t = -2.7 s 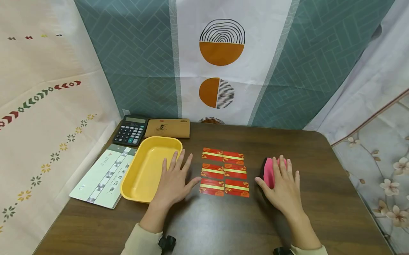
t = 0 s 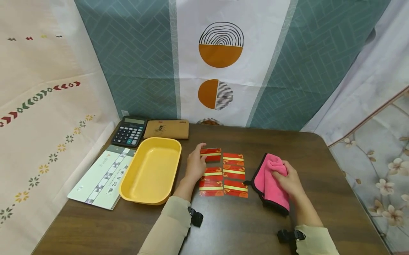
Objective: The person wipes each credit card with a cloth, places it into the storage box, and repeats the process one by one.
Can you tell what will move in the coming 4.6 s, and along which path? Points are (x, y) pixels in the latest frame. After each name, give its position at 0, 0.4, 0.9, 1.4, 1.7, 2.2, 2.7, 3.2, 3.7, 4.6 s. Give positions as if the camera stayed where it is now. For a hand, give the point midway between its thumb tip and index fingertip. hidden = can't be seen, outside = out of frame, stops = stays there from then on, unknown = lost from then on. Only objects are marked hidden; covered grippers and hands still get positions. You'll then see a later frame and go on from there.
pink cloth with black trim: (272, 182) (273, 179) (258, 180) (246, 181) (248, 180) (244, 182) (243, 181) (244, 180) (247, 178) (260, 177)
red credit card with gold stripe: (211, 154) (219, 151) (230, 155) stops
left hand: (205, 151) (212, 150) (222, 156) (228, 162) (226, 162) (225, 161) (225, 159) (222, 158) (221, 156) (217, 156)
right hand: (271, 167) (270, 162) (251, 161) (234, 161) (238, 159) (233, 162) (231, 162) (233, 159) (236, 157) (251, 155)

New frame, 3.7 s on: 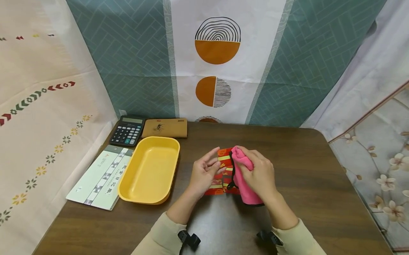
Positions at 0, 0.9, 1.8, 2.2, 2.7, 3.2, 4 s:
pink cloth with black trim: (245, 178) (256, 176) (258, 177) (255, 177) (249, 177) (243, 179) (239, 179)
red credit card with gold stripe: (229, 157) (228, 156) (219, 156) (220, 153) (225, 156) stops
left hand: (219, 155) (215, 154) (209, 158) (208, 154) (214, 154) (218, 155) (222, 156)
right hand: (234, 155) (249, 153) (251, 154) (248, 155) (239, 154) (232, 157) (229, 157)

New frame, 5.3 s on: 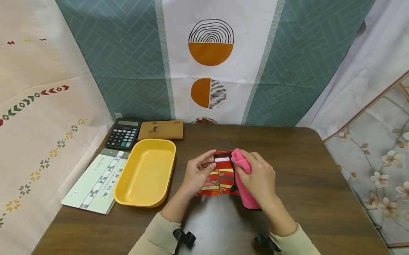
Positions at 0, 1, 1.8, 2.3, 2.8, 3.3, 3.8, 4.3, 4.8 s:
pink cloth with black trim: (243, 180) (231, 181) (254, 175) (256, 175) (256, 177) (259, 177) (263, 177) (266, 179) (267, 181)
red credit card with gold stripe: (226, 159) (218, 156) (183, 139) (160, 148) (161, 157) (160, 160) stops
left hand: (215, 158) (214, 158) (168, 139) (147, 146) (150, 154) (155, 145) (201, 149) (214, 152) (222, 154)
right hand: (235, 158) (223, 159) (248, 151) (250, 153) (251, 155) (254, 155) (259, 155) (261, 158) (262, 160)

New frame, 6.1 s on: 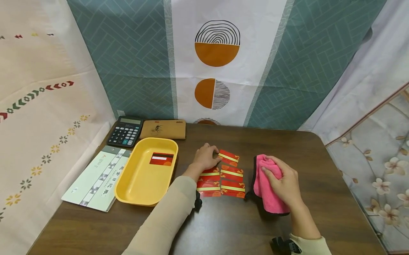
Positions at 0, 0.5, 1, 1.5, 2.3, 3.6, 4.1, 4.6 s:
pink cloth with black trim: (268, 184) (266, 184) (268, 183) (269, 183) (256, 181) (243, 180) (245, 178) (238, 181)
red credit card with gold stripe: (229, 158) (227, 159) (224, 157) (224, 157) (229, 153) (229, 159) (229, 159) (237, 154)
right hand: (264, 163) (261, 163) (263, 162) (264, 162) (250, 160) (234, 159) (235, 157) (229, 162)

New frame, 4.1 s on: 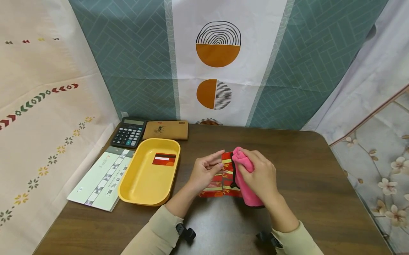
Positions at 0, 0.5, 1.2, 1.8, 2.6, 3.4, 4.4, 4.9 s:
pink cloth with black trim: (246, 178) (240, 181) (247, 179) (251, 179) (260, 176) (247, 181) (239, 184) (244, 183)
red credit card with gold stripe: (229, 159) (238, 154) (232, 159) (229, 158) (225, 155) (226, 155) (236, 156) (233, 155)
left hand: (223, 158) (225, 157) (226, 157) (219, 155) (213, 154) (214, 152) (223, 159) (221, 156)
right hand: (236, 157) (230, 162) (239, 158) (242, 160) (255, 154) (240, 160) (228, 163) (234, 165)

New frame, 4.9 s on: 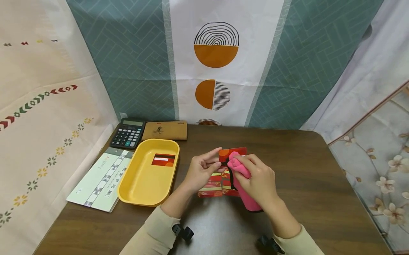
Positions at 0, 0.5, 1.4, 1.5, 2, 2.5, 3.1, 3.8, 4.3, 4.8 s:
pink cloth with black trim: (243, 183) (244, 177) (245, 174) (239, 176) (246, 171) (255, 172) (255, 174) (255, 175) stops
red credit card with gold stripe: (232, 154) (231, 155) (228, 155) (227, 155) (221, 154) (197, 146) (165, 140) (163, 157) stops
left hand: (220, 155) (224, 157) (218, 155) (219, 156) (209, 153) (181, 143) (151, 140) (151, 155) (152, 153) (177, 148)
right hand: (233, 164) (233, 158) (237, 155) (230, 157) (240, 151) (250, 151) (250, 153) (250, 155) (251, 154) (254, 155)

